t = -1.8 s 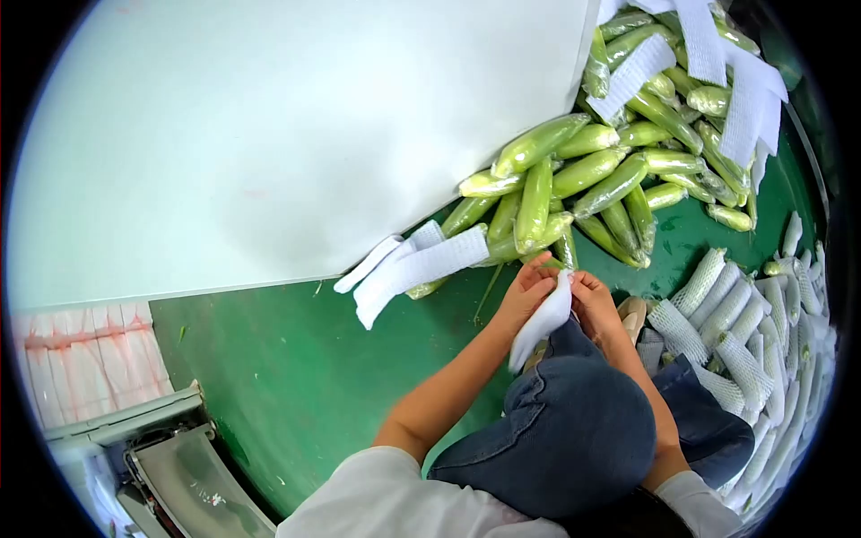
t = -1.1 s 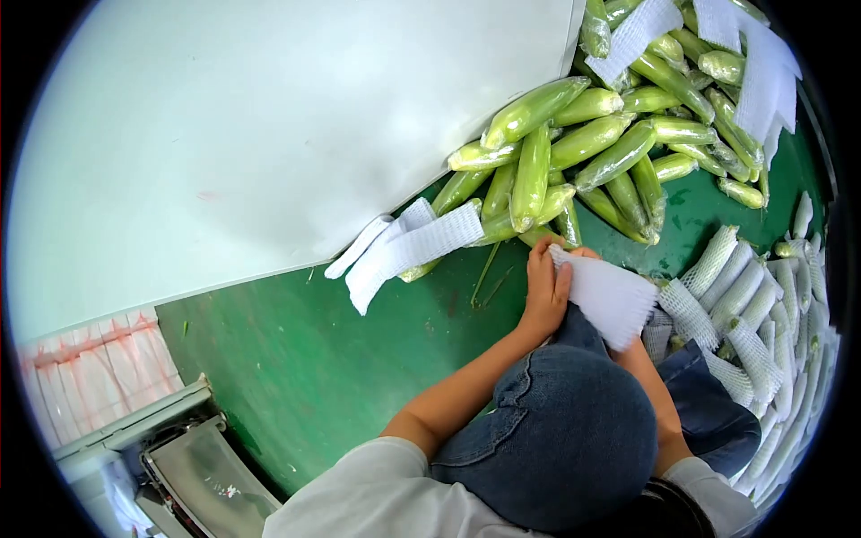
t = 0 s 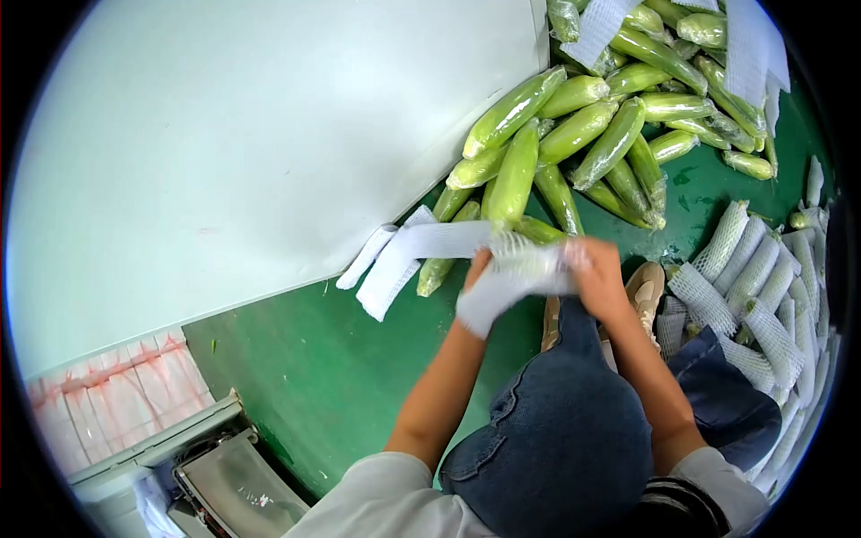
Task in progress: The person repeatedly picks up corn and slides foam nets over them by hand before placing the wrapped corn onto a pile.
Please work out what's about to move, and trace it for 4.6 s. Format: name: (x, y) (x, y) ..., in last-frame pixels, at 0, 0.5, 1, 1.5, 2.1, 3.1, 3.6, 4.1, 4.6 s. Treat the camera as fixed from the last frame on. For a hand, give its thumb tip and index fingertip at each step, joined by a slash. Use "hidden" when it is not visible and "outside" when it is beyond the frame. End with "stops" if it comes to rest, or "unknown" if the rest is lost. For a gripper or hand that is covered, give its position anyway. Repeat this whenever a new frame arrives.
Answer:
white foam net sleeve: (514, 280) (642, 264) (654, 286) (794, 356) hidden hidden hidden hidden hidden
plastic-wrapped corn cob: (538, 233) (614, 262) (651, 270) (800, 358) hidden hidden hidden hidden hidden
white foam net sleeve: (444, 241) (444, 241) (444, 241) (616, 237) (638, 214) (546, 259) (563, 287) (631, 232) (582, 266)
plastic-wrapped corn cob: hidden hidden (541, 228) (541, 228) (541, 228) (541, 228) (594, 247) (618, 274) (584, 279)
left hand: (487, 244)/(514, 238) (589, 228)/(612, 228) (635, 243)/(661, 245) (639, 345)/(643, 324) (612, 330)/(634, 317) (478, 242)/(498, 239) (535, 269)/(537, 246) (599, 240)/(632, 267) (567, 300)/(583, 297)
right hand: (566, 251)/(559, 253) (716, 264)/(702, 263) (699, 314)/(689, 307) (778, 364)/(780, 349) (735, 314)/(756, 265) (558, 256)/(558, 238) (579, 285)/(598, 241) (667, 198)/(666, 209) (599, 300)/(590, 295)

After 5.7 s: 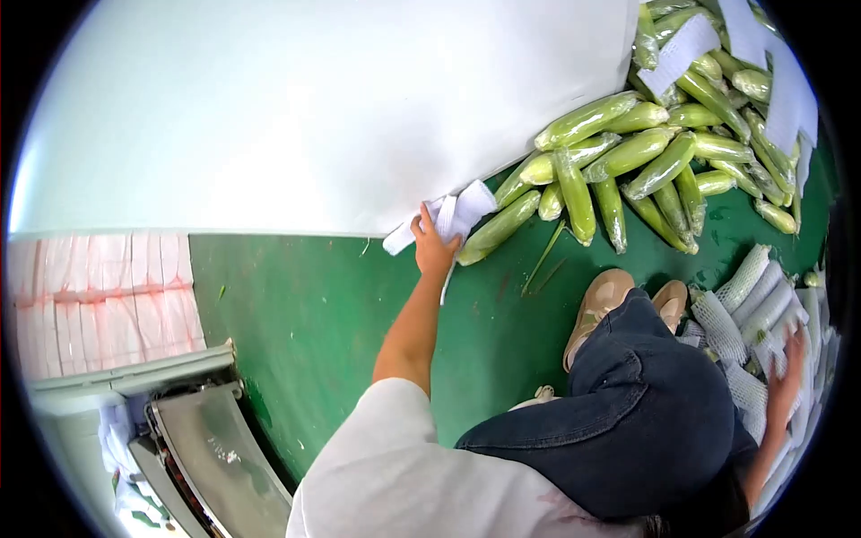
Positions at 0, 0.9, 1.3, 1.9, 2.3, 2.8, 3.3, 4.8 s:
white foam net sleeve: (778, 336) (788, 239) (644, 264) (610, 255) (567, 186) (618, 237) (620, 252) (575, 255)
plastic-wrapped corn cob: (574, 195) (574, 195) (574, 195) (574, 195) (579, 202) (612, 236) (606, 253) (564, 259)
white foam net sleeve: (448, 235) (681, 221) (679, 211) stops
white foam net sleeve: (474, 204) (660, 167) (673, 192) stops
white foam net sleeve: (406, 234) (690, 205) (670, 210) stops
left hand: (465, 239)/(433, 210) (703, 261)/(681, 173) (623, 220)/(613, 189) (595, 223)/(592, 217) (536, 177)/(541, 174) (575, 203)/(585, 213) (587, 214)/(594, 226) (574, 245)/(588, 246)
right hand: (781, 363)/(793, 331) (797, 223)/(812, 215) (639, 213)/(622, 208) (612, 210)/(607, 209) (589, 162)/(590, 148) (630, 224)/(619, 219) (631, 249)/(619, 244) (601, 243)/(597, 240)

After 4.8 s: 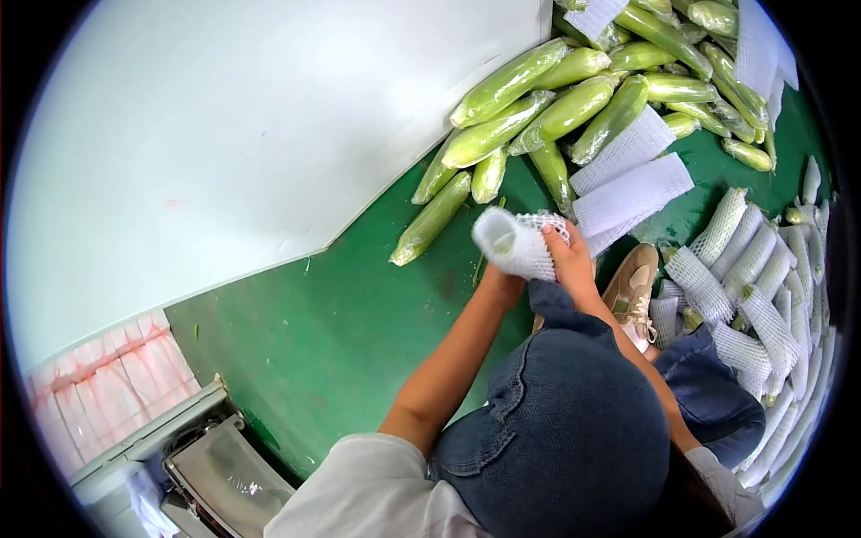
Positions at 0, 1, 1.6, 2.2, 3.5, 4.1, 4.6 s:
white foam net sleeve: (632, 192) (671, 214) (529, 262) (423, 253) (623, 216) (616, 252) (584, 237)
plastic-wrapped corn cob: (430, 218) (430, 218) (430, 218) (453, 207) (606, 253) (604, 275) (573, 263)
left hand: (515, 233)/(533, 228) (670, 213)/(662, 197) (505, 222)/(504, 214) (410, 261)/(408, 252) (568, 222)/(584, 221) (583, 275)/(581, 242) (545, 229)/(570, 229)
right hand: (546, 226)/(543, 221) (788, 328)/(800, 301) (519, 192)/(516, 190) (434, 227)/(432, 218) (646, 232)/(627, 229) (643, 262)/(621, 246) (613, 233)/(590, 227)

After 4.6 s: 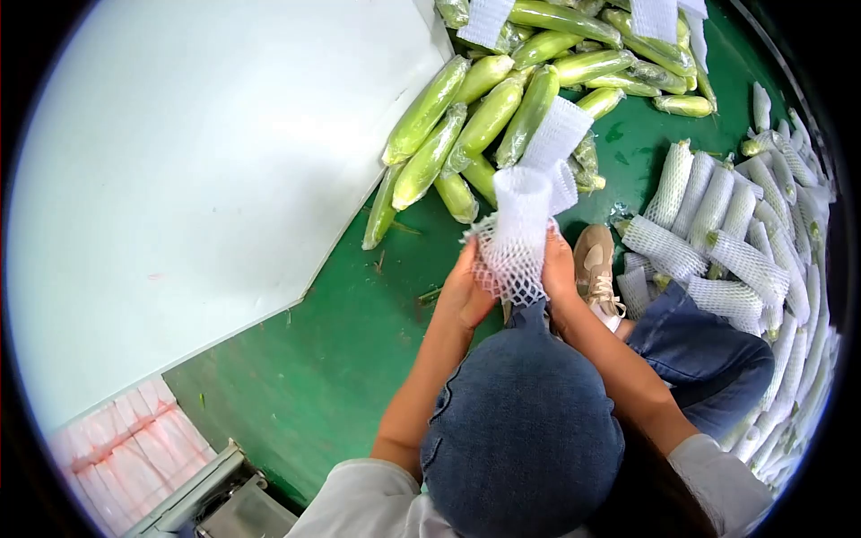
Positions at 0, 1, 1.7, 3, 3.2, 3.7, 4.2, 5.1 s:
white foam net sleeve: (517, 235) (500, 259) (509, 216) hidden hidden hidden hidden hidden
plastic-wrapped corn cob: (517, 262) (502, 271) (508, 223) hidden hidden hidden hidden hidden
white foam net sleeve: (556, 137) (556, 137) (556, 137) (476, 201) (617, 223) (586, 203) stops
white foam net sleeve: hidden hidden hidden (805, 363) (807, 333) (814, 269) (729, 285) (547, 147)
left hand: (478, 238)/(504, 231) (464, 232)/(466, 231) (478, 216)/(484, 217) (483, 223)/(471, 191) (594, 256)/(607, 214) (575, 343)/(600, 345) (701, 255)/(705, 163) (495, 115)/(500, 118)
right hand: (546, 223)/(526, 224) (521, 218)/(515, 224) (521, 232)/(536, 192) unknown

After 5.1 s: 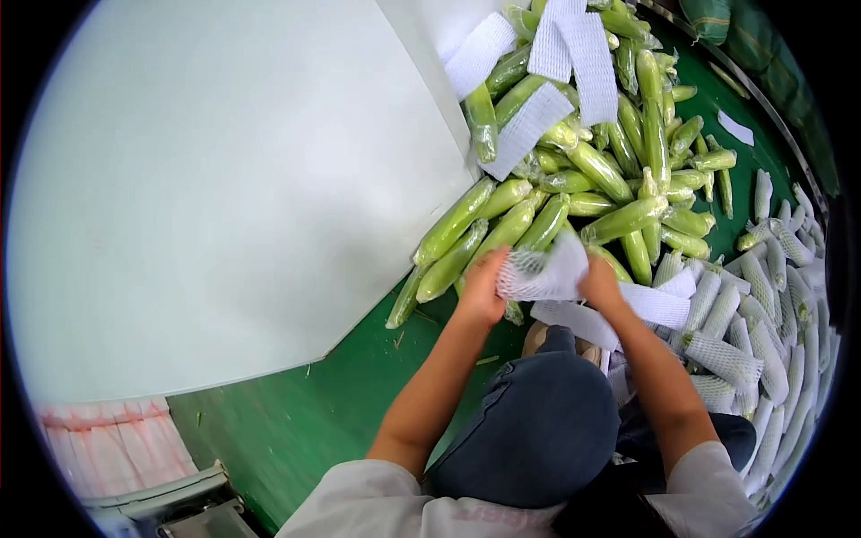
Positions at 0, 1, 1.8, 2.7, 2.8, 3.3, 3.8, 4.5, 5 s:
white foam net sleeve: (545, 270) (613, 313) hidden hidden hidden hidden hidden hidden hidden
white foam net sleeve: (652, 305) (652, 305) (637, 301) (624, 300) (614, 279) (621, 224) (625, 321) hidden hidden
plastic-wrapped corn cob: (626, 219) (626, 219) (626, 219) (626, 219) (626, 219) (627, 222) (628, 336) hidden hidden
white foam net sleeve: (678, 284) (678, 284) (678, 284) (678, 284) (678, 284) (678, 284) (678, 284) (655, 293) (622, 329)
left hand: (505, 247)/(509, 248) (605, 263)/(623, 272) (579, 337)/(591, 328) (614, 248)/(620, 253) (595, 222)/(604, 226) (602, 213)/(611, 215) (617, 279)/(630, 285) (611, 303)/(619, 297) (630, 260)/(634, 235)
right hand: (571, 271)/(572, 256) (596, 321)/(644, 277) (656, 305)/(665, 281) (654, 251)/(652, 248) (629, 250)/(621, 245) (661, 205)/(658, 215) (612, 318)/(649, 286) (673, 285)/(679, 299) (632, 273)/(626, 263)

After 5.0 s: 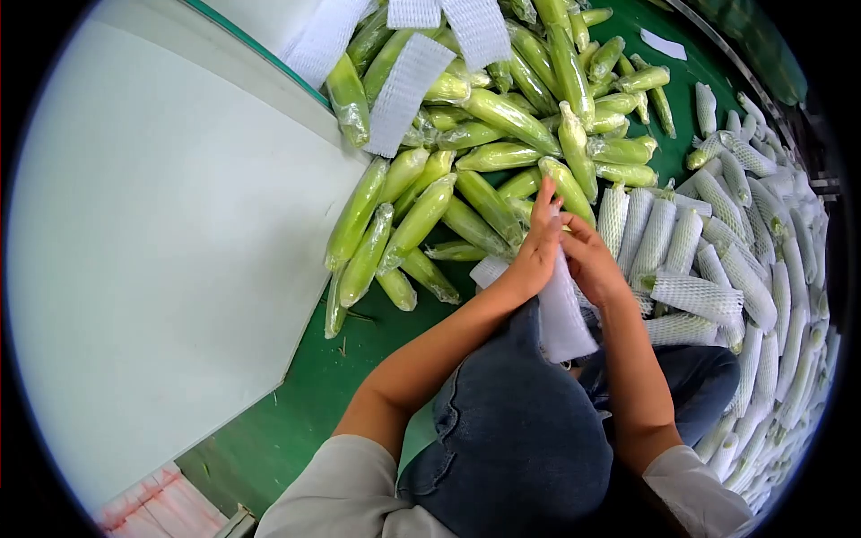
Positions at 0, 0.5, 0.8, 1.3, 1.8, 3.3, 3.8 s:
white foam net sleeve: (492, 273) (492, 273) (492, 273) (492, 273) hidden (545, 234) (468, 238)
white foam net sleeve: (562, 303) (557, 226) (543, 215) (569, 242) (552, 254) hidden hidden
plastic-wrapped corn cob: (569, 191) (569, 191) (568, 188) (532, 298) (576, 259) hidden hidden
left hand: (555, 219)/(557, 185) (526, 194)/(532, 201) (538, 221)/(541, 215) (521, 220)/(564, 245) (520, 303)/(519, 279) (485, 202)/(499, 191) (440, 251)/(437, 245)
right hand: (564, 231)/(554, 219) (573, 217)/(571, 202) (558, 190)/(561, 174) (570, 220)/(569, 208) (576, 270)/(581, 249) (577, 167)/(560, 166) (493, 230)/(507, 216)

